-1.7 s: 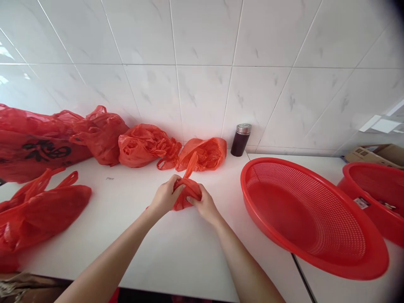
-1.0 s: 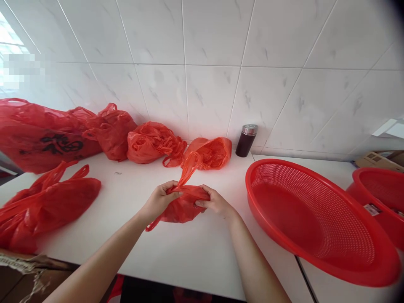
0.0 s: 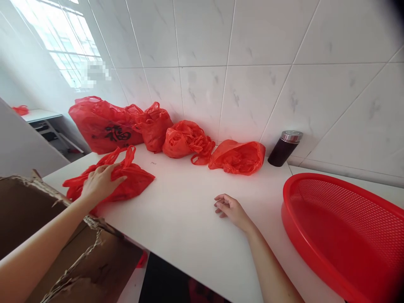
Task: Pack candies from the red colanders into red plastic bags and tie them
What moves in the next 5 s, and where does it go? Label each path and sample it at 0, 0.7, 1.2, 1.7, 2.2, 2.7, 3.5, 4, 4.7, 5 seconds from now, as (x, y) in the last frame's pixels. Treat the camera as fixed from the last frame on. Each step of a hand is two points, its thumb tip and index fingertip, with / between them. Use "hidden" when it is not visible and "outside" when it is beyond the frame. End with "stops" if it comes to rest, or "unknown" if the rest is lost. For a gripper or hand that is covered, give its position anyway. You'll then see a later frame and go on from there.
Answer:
small filled red plastic bag: (123, 181) (149, 183) stops
small red plastic bag: hidden hidden (235, 160) (224, 205) (226, 210) (235, 225) (227, 223) (235, 231) (249, 271) (254, 282)
red colander with white label: (385, 202) (385, 202) (385, 202) (385, 202) (385, 202) (385, 202) (385, 202) (385, 202) outside (386, 257)
left hand: (127, 174)/(119, 163) (165, 176)/(162, 162) (233, 174)/(236, 170) (217, 182)/(215, 185) (193, 194)/(188, 191) (204, 216)/(212, 212) (197, 208)/(202, 204) (209, 207)/(211, 183) (211, 229)/(218, 208) (217, 237)/(225, 216)
right hand: (218, 203)/(216, 202) (215, 213)/(213, 209) (231, 234)/(225, 231) (236, 211)/(244, 195) (262, 213)/(262, 211) (275, 225)/(276, 222) (253, 244)/(248, 221) (268, 276)/(249, 214) (315, 214)/(312, 195) (313, 231)/(313, 198)

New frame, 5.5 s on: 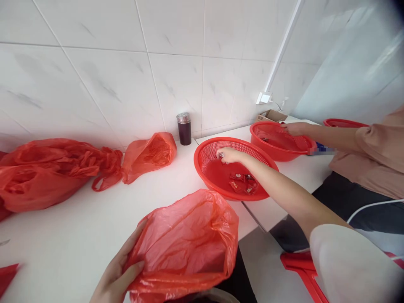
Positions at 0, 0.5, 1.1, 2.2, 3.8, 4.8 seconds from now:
small red plastic bag: (184, 246) (178, 235) (174, 237) (176, 236) (168, 244) (136, 218)
red and white candy packet: (221, 157) (177, 221) (177, 221) (177, 221) (177, 221) hidden
red candy packets: (236, 181) (236, 181) (240, 182) (179, 243) (179, 243) hidden
dark red candy packet: (249, 178) (249, 178) hidden (248, 186) (171, 241) hidden
left hand: (144, 251)/(145, 222) (149, 245)/(137, 214) (149, 243)/(132, 218) (142, 250)/(130, 224) (121, 266)/(97, 247) (35, 193)/(51, 166)
right hand: (220, 162)/(216, 161) (200, 200)/(180, 205) (238, 188)/(232, 183) (249, 195)/(243, 185) (203, 203)/(195, 195) (198, 163)/(196, 147)

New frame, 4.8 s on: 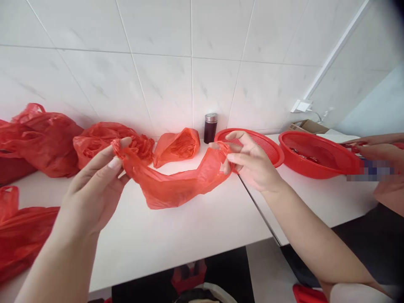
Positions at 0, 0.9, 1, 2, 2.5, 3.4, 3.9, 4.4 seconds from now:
small red plastic bag: (174, 185) (173, 181) (165, 182) (152, 183) (175, 196) (176, 203) (181, 193) (183, 192)
left hand: (118, 151)/(126, 135) (118, 155)/(113, 158) (102, 126)/(116, 142) (163, 155)/(162, 164) (162, 160)/(166, 155) (160, 188)/(165, 189) (163, 183)/(169, 181) (163, 184)/(165, 188)
right hand: (228, 153)/(228, 140) (227, 140)/(224, 133) (221, 133)/(218, 125) (160, 155)/(155, 152) (169, 157)/(164, 157) (180, 183)/(184, 183) (199, 172)/(198, 174) (207, 169)/(206, 165)

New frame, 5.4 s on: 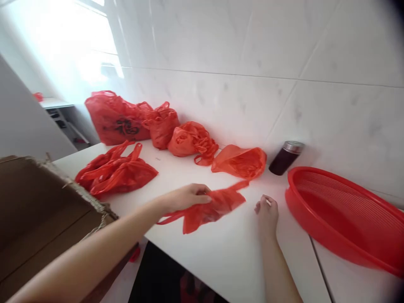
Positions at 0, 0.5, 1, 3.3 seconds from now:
small red plastic bag: (211, 207) outside hidden (22, 226)
left hand: (210, 200)/(210, 200) outside unknown
right hand: (263, 197)/(264, 197) (107, 250)/(96, 225) (102, 246)/(99, 235) (102, 245)/(97, 233)

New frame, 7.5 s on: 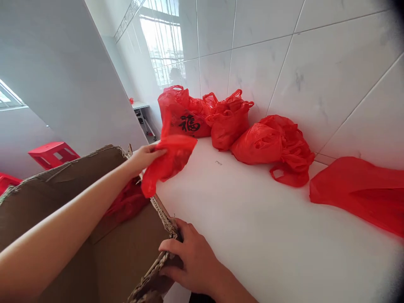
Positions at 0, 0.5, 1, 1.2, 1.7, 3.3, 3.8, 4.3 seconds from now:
small filled red plastic bag: (170, 160) (100, 196) (126, 204) (133, 207) (133, 207) (133, 207) (133, 207) hidden
small knotted red plastic bag: hidden (164, 165) (164, 165) (164, 165) (164, 158) hidden (144, 223) hidden
left hand: (172, 155)/(170, 157) (106, 181)/(111, 193) unknown
right hand: (161, 279)/(158, 250) (164, 277)/(159, 252) (165, 275)/(158, 252) (163, 275)/(158, 252) (163, 276)/(158, 251) (164, 274)/(158, 252) (157, 277)/(157, 246) (276, 240)/(269, 226)

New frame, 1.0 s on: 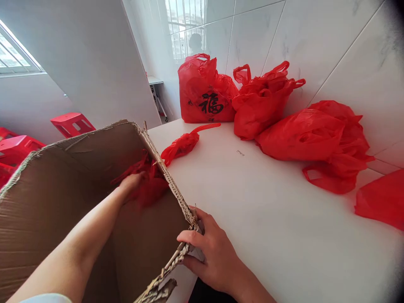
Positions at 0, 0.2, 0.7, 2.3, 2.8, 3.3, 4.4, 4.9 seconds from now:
small knotted red plastic bag: (181, 146) (181, 146) (181, 140) hidden (162, 208) hidden hidden hidden
open red bag of spare bags: (383, 198) (383, 198) (383, 198) (383, 198) (383, 198) (383, 198) outside outside
right hand: (182, 263)/(176, 240) (181, 263)/(176, 239) (181, 263)/(176, 238) (182, 261)/(176, 239) (176, 265)/(175, 233) (333, 260)/(318, 239) unknown

